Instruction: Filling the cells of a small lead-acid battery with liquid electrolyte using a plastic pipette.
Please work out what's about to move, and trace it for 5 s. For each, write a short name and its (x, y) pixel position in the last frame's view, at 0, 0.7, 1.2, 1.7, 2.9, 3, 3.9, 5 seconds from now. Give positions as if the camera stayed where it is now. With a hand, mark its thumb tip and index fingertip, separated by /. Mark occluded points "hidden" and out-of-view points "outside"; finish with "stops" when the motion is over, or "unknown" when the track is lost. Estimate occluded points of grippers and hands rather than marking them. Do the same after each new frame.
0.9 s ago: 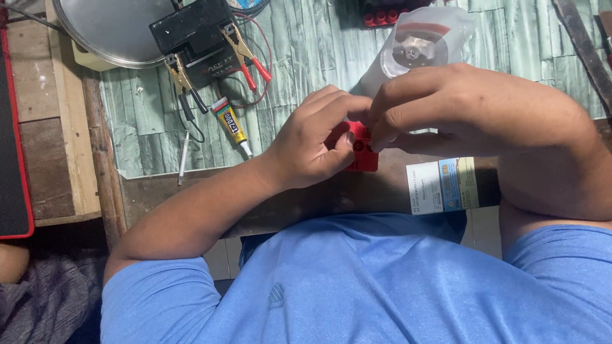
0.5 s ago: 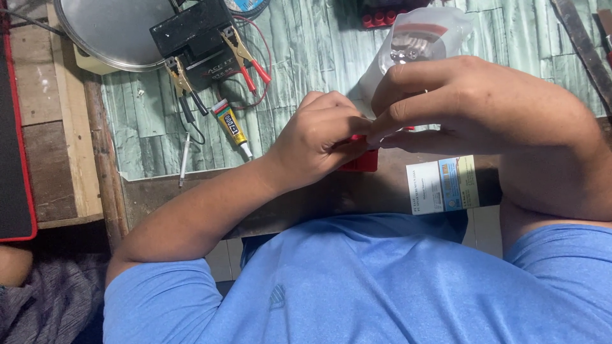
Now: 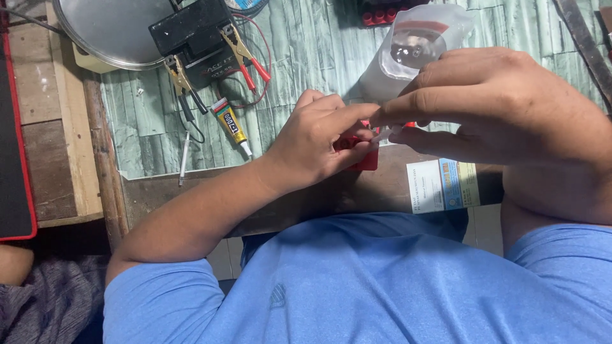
clear plastic syringe-style pipette: (384, 134) (392, 128) (397, 125) (397, 124) (397, 125) (397, 125) (397, 125) (395, 131)
left hand: (376, 146)/(379, 113) (368, 142)/(381, 118) (368, 140)/(381, 121) (368, 141)/(379, 123) (366, 142)/(379, 126) (367, 142)/(378, 126) (367, 143)/(378, 127) (377, 146)/(377, 118)
right hand: (395, 132)/(382, 118) (401, 117)/(437, 67) (401, 116)/(461, 63) (401, 111)/(465, 61) (402, 111)/(464, 58) (402, 112)/(463, 57) (403, 110)/(460, 60) (398, 152)/(383, 82)

